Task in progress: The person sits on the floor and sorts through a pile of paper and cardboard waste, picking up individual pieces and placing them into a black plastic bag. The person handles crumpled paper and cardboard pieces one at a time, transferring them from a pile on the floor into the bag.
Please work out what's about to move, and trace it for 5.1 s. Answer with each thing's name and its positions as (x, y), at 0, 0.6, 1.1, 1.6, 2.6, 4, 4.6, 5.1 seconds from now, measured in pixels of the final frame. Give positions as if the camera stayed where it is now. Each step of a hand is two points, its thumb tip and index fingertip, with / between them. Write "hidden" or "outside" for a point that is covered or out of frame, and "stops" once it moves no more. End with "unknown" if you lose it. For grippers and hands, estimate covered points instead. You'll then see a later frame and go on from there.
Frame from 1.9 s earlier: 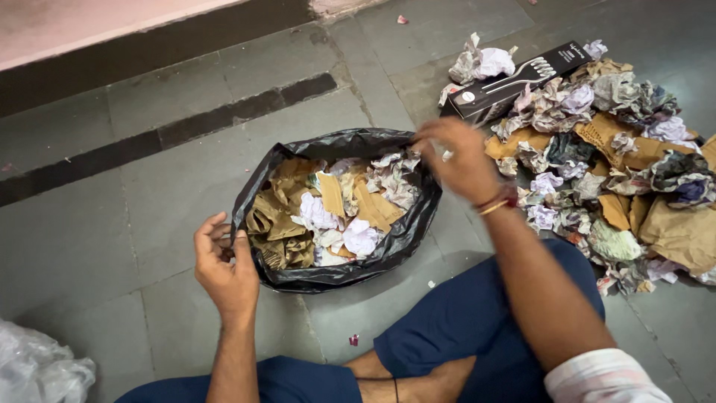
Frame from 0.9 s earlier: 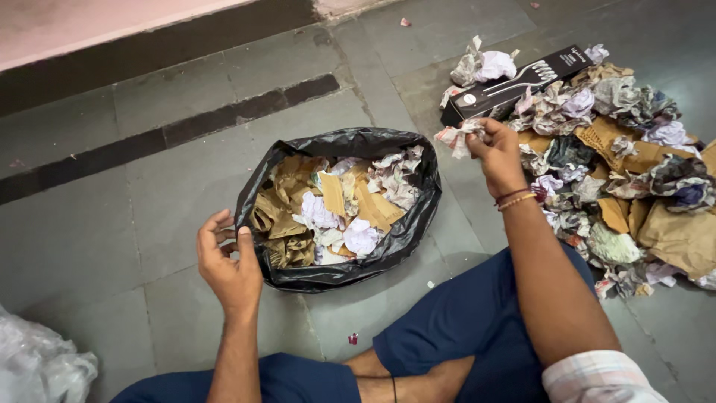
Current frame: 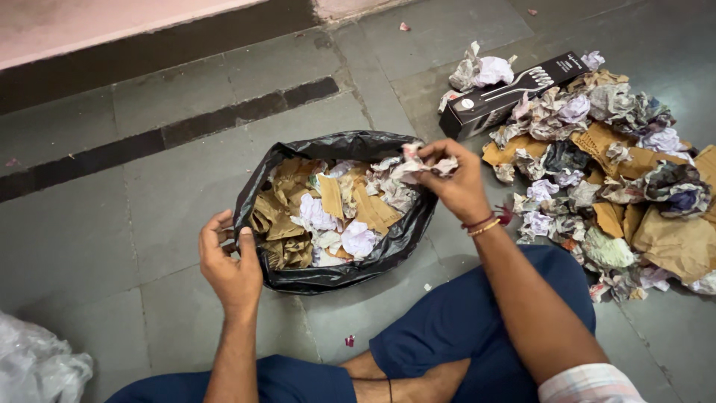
crumpled white and orange paper: (423, 165) (346, 199) (337, 193) stops
crumpled white and pink paper: (505, 172) (505, 172) (505, 172) (505, 172) (505, 172) (490, 157) (404, 175) (336, 215)
left hand: (245, 229)/(228, 213) (244, 229)/(228, 213) (245, 229)/(228, 213) (256, 228)/(242, 222) (229, 226)/(222, 221) (234, 228)/(215, 216) (241, 228)/(219, 215) (237, 228)/(221, 217)
right hand: (418, 175)/(422, 159) (389, 182)/(375, 189) (391, 198)/(397, 150) (346, 244)/(327, 208) (342, 234)/(328, 184) (491, 151)/(486, 138) (414, 174)/(416, 163) (325, 265)/(320, 228)

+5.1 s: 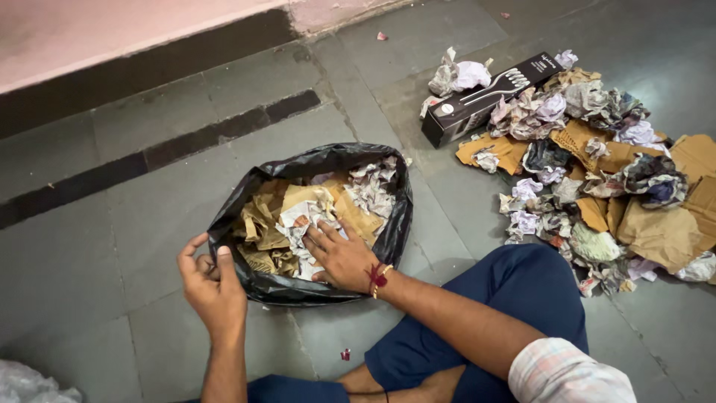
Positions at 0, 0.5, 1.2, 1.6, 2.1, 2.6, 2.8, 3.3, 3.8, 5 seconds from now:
black plastic bag: (313, 224) (309, 222) (316, 213) (312, 215) (314, 226) (312, 230) (309, 228) (312, 223) (311, 232) (319, 239)
small paper scrap: hidden hidden (415, 159) (436, 135) (364, 198) hidden hidden hidden hidden hidden
left hand: (222, 248)/(206, 238) (209, 251)/(194, 240) (205, 251)/(185, 242) (208, 250)/(184, 239) (226, 249)/(199, 237) (242, 262)/(207, 232) (227, 256)/(198, 236) (212, 256)/(196, 240) (228, 264)/(198, 246) (258, 295)/(247, 275)
right hand: (316, 278)/(308, 241) (331, 215)/(331, 200) (415, 170)/(405, 153) (431, 140)/(432, 126) (352, 201)/(353, 194) (320, 272)/(299, 263) (319, 254)/(307, 243) (285, 265)/(288, 222) (290, 263)/(291, 228) (349, 257)/(332, 230)

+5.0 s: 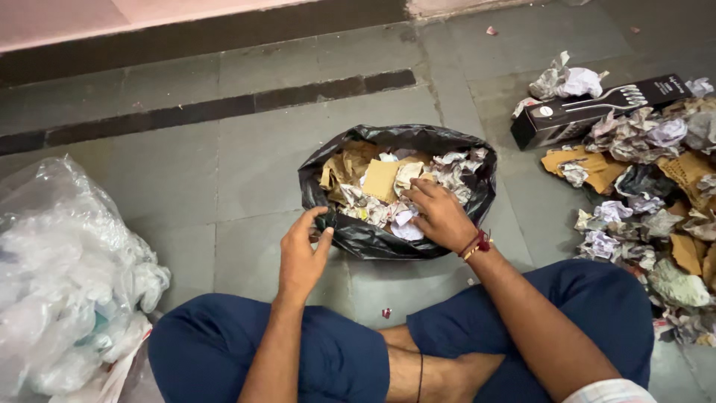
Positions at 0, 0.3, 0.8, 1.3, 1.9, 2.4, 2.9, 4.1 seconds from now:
small crumpled newspaper ball: (574, 172) (574, 172) (574, 172) (565, 166) (544, 175) (530, 157) (453, 179) (390, 216)
left hand: (330, 228)/(325, 208) (325, 230)/(318, 209) (322, 224)/(316, 204) (325, 218)/(316, 196) (323, 220)/(314, 198) (289, 235)/(289, 212) (255, 252)/(255, 231) (381, 232)/(377, 202)
right hand: (414, 222)/(405, 192) (415, 217)/(411, 194) (574, 155)/(585, 138) (547, 176)/(566, 145) (549, 178)/(546, 167) (528, 165)/(541, 166) (455, 184)/(454, 181) (404, 236)/(392, 215)

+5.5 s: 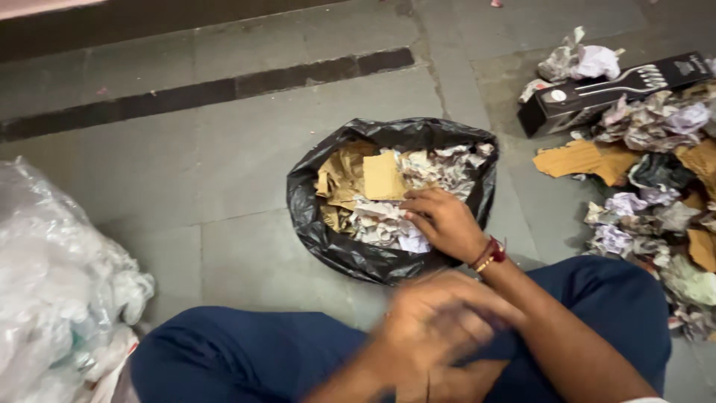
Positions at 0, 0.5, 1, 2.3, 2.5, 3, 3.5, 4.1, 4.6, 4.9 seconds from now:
black plastic bag: (393, 198) (393, 198) (393, 198) (389, 197) (389, 198) (392, 192) (394, 194) (390, 195) (387, 185) (384, 184)
torn brown cardboard piece: (569, 159) (569, 159) (569, 159) (459, 160) (372, 192) (411, 167) stops
right hand: (407, 219)/(405, 209) (422, 216)/(416, 206) (500, 166)/(498, 152) (466, 173)/(482, 142) (384, 208)/(369, 176) (382, 187)/(390, 149) (365, 170)/(381, 144) (336, 215)/(340, 173) (426, 186)/(421, 163) (470, 198)/(485, 193)

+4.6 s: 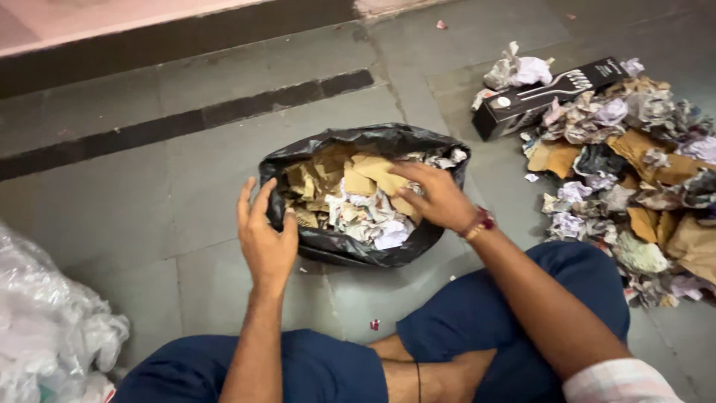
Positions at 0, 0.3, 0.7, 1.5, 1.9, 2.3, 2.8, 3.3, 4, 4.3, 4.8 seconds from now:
black plastic bag: (364, 195) (359, 194) (375, 203) (388, 208) (379, 208) (376, 207) (372, 199) (374, 197) (374, 201) (386, 197) (386, 197)
rectangular brown cardboard strip: (554, 158) (554, 158) (554, 158) (554, 158) (554, 158) (554, 158) (554, 158) (551, 149) (540, 128) (504, 126) (389, 209)
left hand: (289, 212)/(272, 181) (292, 215)/(279, 187) (340, 272)/(344, 269) (308, 219)/(309, 187) (297, 232)/(284, 186) (290, 229)/(276, 185) (288, 223)/(276, 184) (290, 222)/(281, 187) (295, 215)/(288, 189) (304, 211)/(300, 193) (387, 240)/(359, 186)
right hand: (399, 193)/(393, 172) (442, 201)/(454, 195) (465, 177)/(462, 162) (391, 284)/(376, 269) (418, 238)/(408, 214) (460, 217)/(458, 198) (534, 159)/(537, 150) (535, 178)/(540, 168) (567, 139)/(570, 133) (533, 147)/(542, 139) (408, 226)/(408, 214)

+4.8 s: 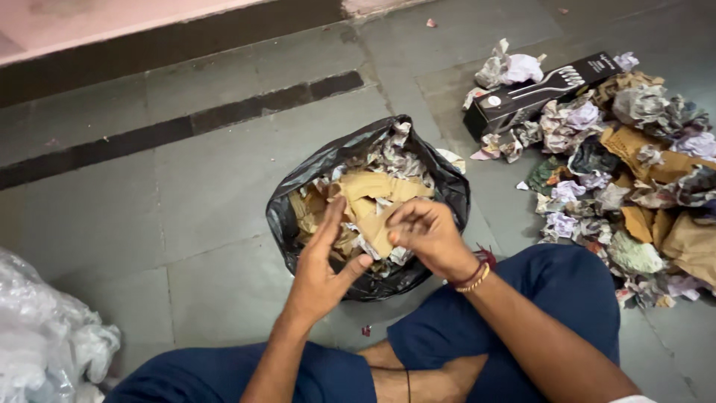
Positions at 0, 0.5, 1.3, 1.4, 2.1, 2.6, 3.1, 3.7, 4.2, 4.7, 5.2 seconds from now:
rectangular brown cardboard strip: (370, 223) (355, 230) (331, 229) (329, 230) (366, 248) (392, 199) (309, 216) stops
crumpled printed paper scrap: (506, 146) (506, 146) (506, 146) (506, 146) (506, 146) (506, 146) (506, 146) (509, 146) (500, 142) (426, 171) (378, 212)
left hand: (371, 253)/(342, 198) (348, 236)/(349, 223) (321, 236)/(341, 211) (334, 236)/(346, 216) (370, 248)/(360, 233) (300, 237)/(286, 210) (279, 231)/(273, 197) (270, 228)/(266, 201) (271, 221)/(268, 200) (273, 222)/(272, 203) (308, 229)/(310, 210)
right hand: (394, 235)/(395, 224) (387, 238)/(388, 205) (353, 273)/(340, 234) (354, 277)/(340, 239) (378, 251)/(376, 238) (398, 209)/(399, 187) (341, 253)/(334, 223) (511, 161)/(513, 147) (497, 147)/(504, 139) (431, 175)/(432, 161) (386, 213)/(390, 206)

